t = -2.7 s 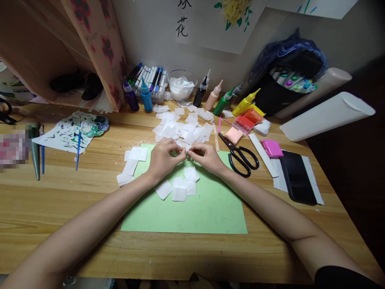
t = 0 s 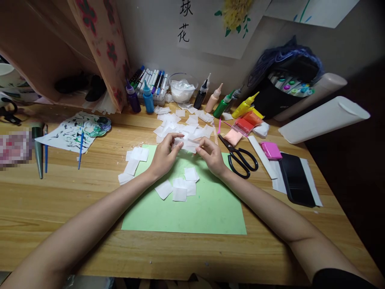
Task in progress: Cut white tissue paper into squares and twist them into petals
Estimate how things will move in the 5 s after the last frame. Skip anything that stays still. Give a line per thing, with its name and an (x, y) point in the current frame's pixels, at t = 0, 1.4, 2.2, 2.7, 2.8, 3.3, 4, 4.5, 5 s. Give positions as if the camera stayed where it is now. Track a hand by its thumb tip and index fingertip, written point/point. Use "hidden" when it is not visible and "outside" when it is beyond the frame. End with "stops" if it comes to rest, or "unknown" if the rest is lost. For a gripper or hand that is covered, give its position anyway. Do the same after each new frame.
white tissue square: (191, 174) (190, 173) (188, 148) (188, 146) (188, 143) (188, 148) stops
left hand: (183, 143)/(183, 137) (169, 141)/(172, 136) (186, 146)/(184, 148) (186, 144)/(183, 149) (189, 146)/(184, 150) (188, 148)/(184, 150) (187, 150)/(190, 152) stops
right hand: (196, 147)/(198, 152) (193, 172)/(191, 172) (194, 146)/(191, 155) (191, 145)/(195, 153) (192, 145)/(196, 154) (191, 148)/(192, 152) (189, 150)/(189, 153) (188, 152)/(188, 154) (187, 153)/(188, 154)

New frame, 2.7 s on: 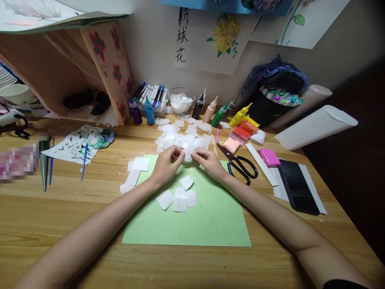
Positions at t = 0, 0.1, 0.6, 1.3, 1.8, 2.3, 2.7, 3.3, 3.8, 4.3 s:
left hand: (186, 154)/(183, 158) (189, 156)/(184, 159) (188, 157)/(185, 159) (187, 160)/(190, 161) (188, 161)/(190, 163) (187, 161)/(189, 163) (188, 161)/(189, 163) (190, 164)/(192, 163) (188, 162)/(189, 160) (187, 161)/(186, 163)
right hand: (191, 154)/(195, 162) (191, 155)/(196, 163) (190, 157)/(192, 161) (189, 159)/(189, 162) stops

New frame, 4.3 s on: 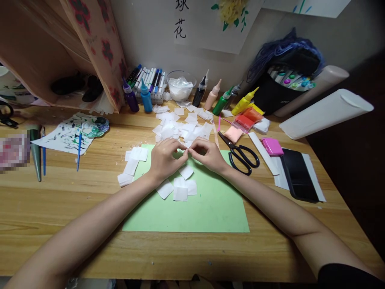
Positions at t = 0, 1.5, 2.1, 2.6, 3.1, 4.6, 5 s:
left hand: (187, 150)/(185, 152) (187, 149)/(186, 149) (186, 149)/(185, 148) (189, 150)/(187, 146) (187, 148)/(186, 150) (187, 146)/(184, 145) (189, 145)/(178, 155)
right hand: (189, 150)/(190, 154) (189, 149)/(191, 150) (190, 149)/(194, 151) (190, 149)/(195, 151) (189, 150)/(192, 147) (194, 142)/(196, 146) (190, 147)/(193, 151)

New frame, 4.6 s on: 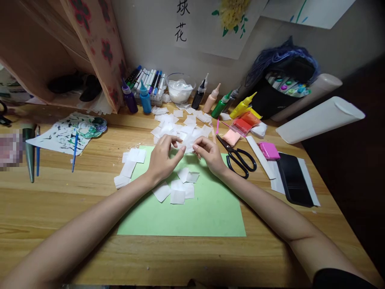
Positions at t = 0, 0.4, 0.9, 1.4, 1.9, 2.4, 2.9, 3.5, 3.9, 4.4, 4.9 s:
left hand: (185, 149)/(183, 148) (187, 148)/(176, 158) (185, 149)/(182, 147) (185, 154)/(182, 156) (185, 153)/(183, 156) (185, 154)/(182, 156) (185, 154)/(182, 157) (185, 152)/(185, 152) stops
right hand: (193, 145)/(194, 149) (188, 150)/(192, 154) (188, 149)/(188, 154) (187, 151)/(187, 158) (187, 154)/(185, 156) (188, 152)/(186, 157) (188, 151)/(186, 157) (186, 152)/(186, 155) (186, 153)/(184, 156) (189, 149)/(187, 154) (188, 149)/(189, 151)

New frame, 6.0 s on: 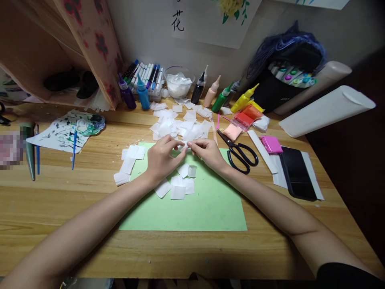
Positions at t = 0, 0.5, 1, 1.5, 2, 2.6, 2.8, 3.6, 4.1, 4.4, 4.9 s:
left hand: (185, 148)/(183, 146) (183, 148)/(180, 153) (184, 149)/(180, 153) (184, 149)/(180, 153) (184, 149)/(180, 154) (184, 149)/(180, 154) (184, 149)/(180, 154) (184, 148)/(183, 153) (185, 148)/(187, 148) (186, 149)/(187, 147) (175, 136)/(176, 143)
right hand: (187, 143)/(193, 155) (185, 149)/(185, 153) (185, 150)/(184, 153) (186, 149)/(185, 153) (185, 150)/(185, 153) (185, 150)/(185, 153) (185, 150)/(186, 152) (185, 149)/(187, 152) (186, 145)/(188, 148) (187, 145)/(188, 149) (193, 143)/(197, 148)

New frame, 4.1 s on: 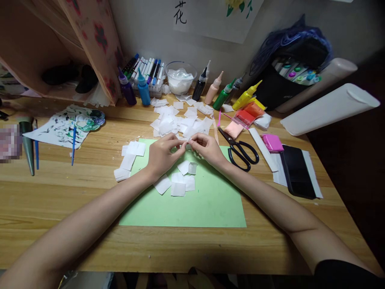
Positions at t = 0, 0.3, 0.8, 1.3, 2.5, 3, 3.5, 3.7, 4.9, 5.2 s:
white tissue square: (192, 169) (192, 169) (192, 169) (192, 167) (185, 141) (186, 143) (185, 144) (186, 144) (185, 140) (185, 141)
left hand: (186, 144)/(188, 145) (187, 145)/(188, 144) (176, 133)/(176, 140) (162, 130)/(159, 120) (183, 142)/(175, 149) (185, 144)/(183, 145) (185, 145)/(184, 148) (185, 145)/(184, 148) (183, 140)/(177, 147) (182, 143)/(177, 144)
right hand: (187, 141)/(189, 145) (188, 141)/(189, 146) (194, 140)/(198, 145) (190, 160)/(192, 156) (187, 140)/(190, 148) (188, 141)/(191, 152) (186, 145)/(185, 149) (187, 143)/(188, 152) (187, 142)/(189, 146) (188, 141)/(189, 145)

